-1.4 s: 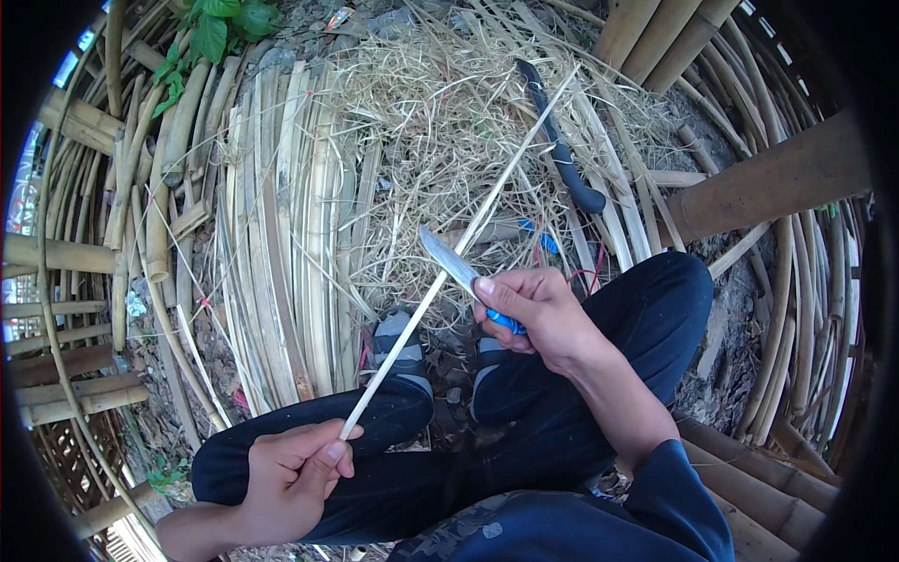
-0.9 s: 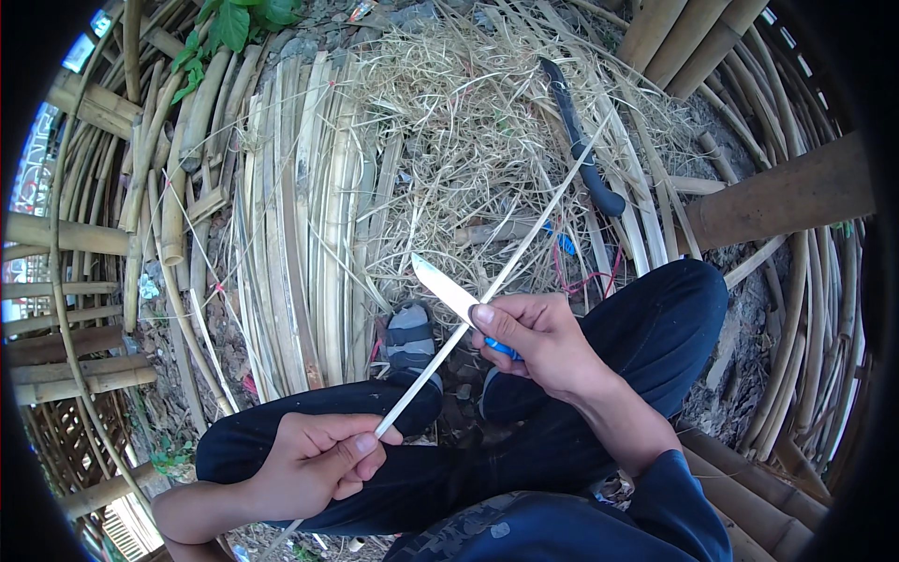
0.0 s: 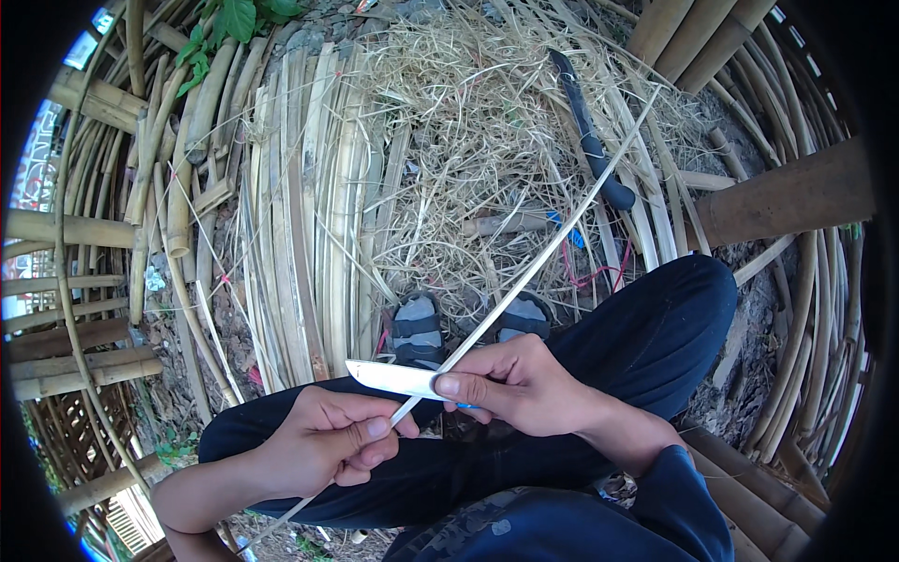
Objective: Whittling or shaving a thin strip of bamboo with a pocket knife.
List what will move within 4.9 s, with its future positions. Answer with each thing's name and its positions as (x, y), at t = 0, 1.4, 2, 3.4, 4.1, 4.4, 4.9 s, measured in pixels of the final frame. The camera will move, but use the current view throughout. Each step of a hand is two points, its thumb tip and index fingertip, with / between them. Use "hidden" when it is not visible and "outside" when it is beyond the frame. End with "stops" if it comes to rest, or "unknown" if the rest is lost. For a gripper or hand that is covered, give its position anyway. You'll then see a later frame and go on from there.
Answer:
thin bamboo strip: (457, 355) (428, 349) (449, 360) (461, 364) (445, 336) (452, 349) (444, 337)
blue-handled knife: (426, 384) (506, 281) (538, 281) (594, 268) (442, 375) (426, 397) (419, 381)
left hand: (388, 425)/(417, 433) (357, 421)/(383, 433) (379, 424)/(406, 430) (404, 413)/(424, 420) (393, 390)/(411, 411) (393, 402)/(404, 430) (386, 391)/(396, 422)
right hand: (444, 386)/(438, 402) (513, 284)/(508, 317) (560, 241)/(540, 260) (614, 211)/(606, 241) (455, 369)/(456, 393) (427, 402)/(439, 420) (431, 379)/(444, 409)

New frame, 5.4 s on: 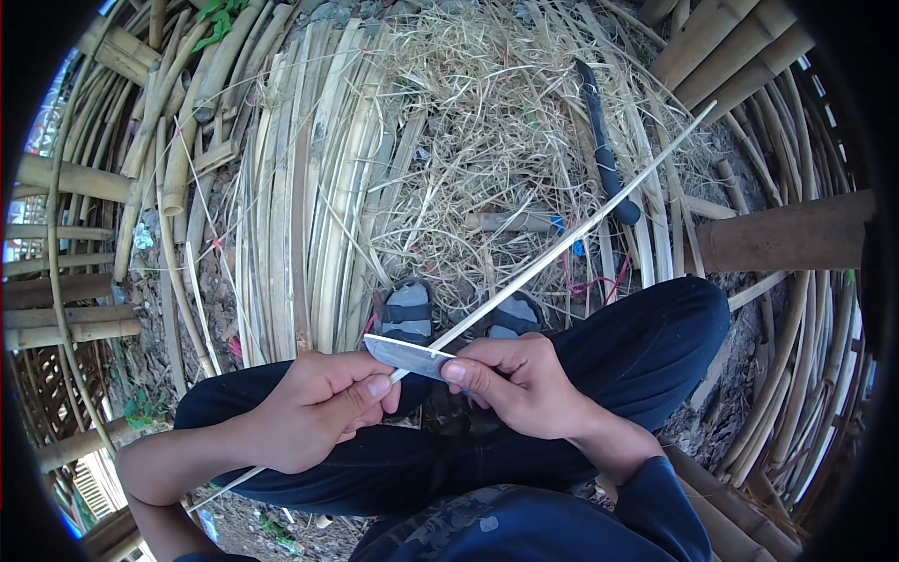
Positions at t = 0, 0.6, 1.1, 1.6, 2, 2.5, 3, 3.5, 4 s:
thin bamboo strip: (458, 329) (452, 326) (448, 330) (439, 330) (425, 332) (394, 274) (433, 322) stops
blue-handled knife: (440, 365) (433, 353) (445, 339) (489, 303) (521, 275) (628, 240) (520, 265) (492, 293) (519, 277)
left hand: (382, 379)/(387, 414) (380, 385)/(382, 416) (367, 391)/(372, 421) (351, 392)/(358, 425) (334, 393)/(342, 426) (307, 368)/(318, 402) (342, 403)/(351, 432) (340, 408)/(345, 440) (339, 413)/(342, 446)
right hand: (462, 355)/(464, 377) (444, 358)/(446, 382) (458, 336)/(462, 370) (502, 302)/(501, 337) (532, 275)/(526, 309) (623, 230)/(586, 247) (516, 265)/(538, 277) (496, 292)/(514, 300) (530, 266)/(543, 278)

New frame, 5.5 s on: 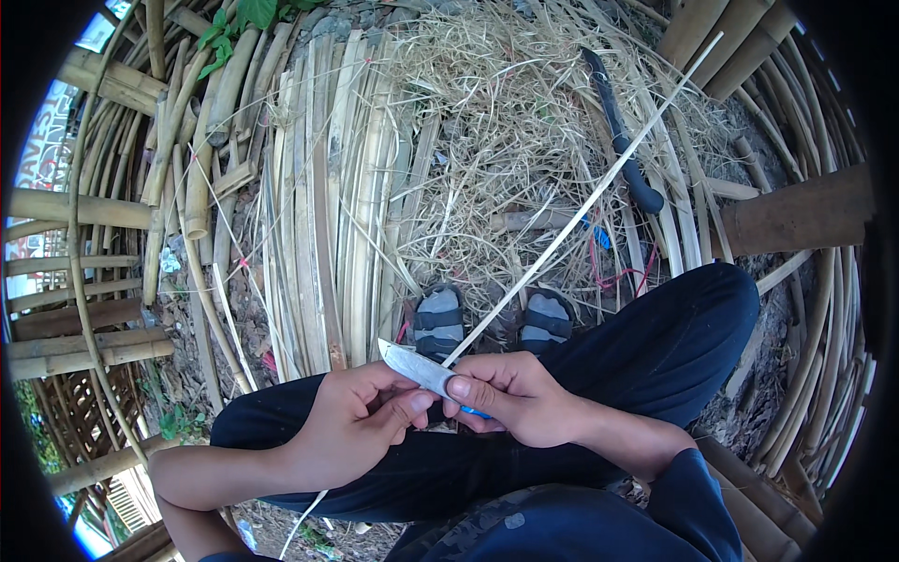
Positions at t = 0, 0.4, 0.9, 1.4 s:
blue-handled knife: (445, 382) (440, 392) (458, 375) (469, 352)
left hand: (424, 398)/(434, 392) (433, 412)/(443, 404) (420, 408)/(430, 406) (412, 405)/(423, 408)
right hand: (453, 383)/(450, 415) (450, 394)/(444, 422) (466, 375)/(462, 403) (478, 352)/(474, 385)

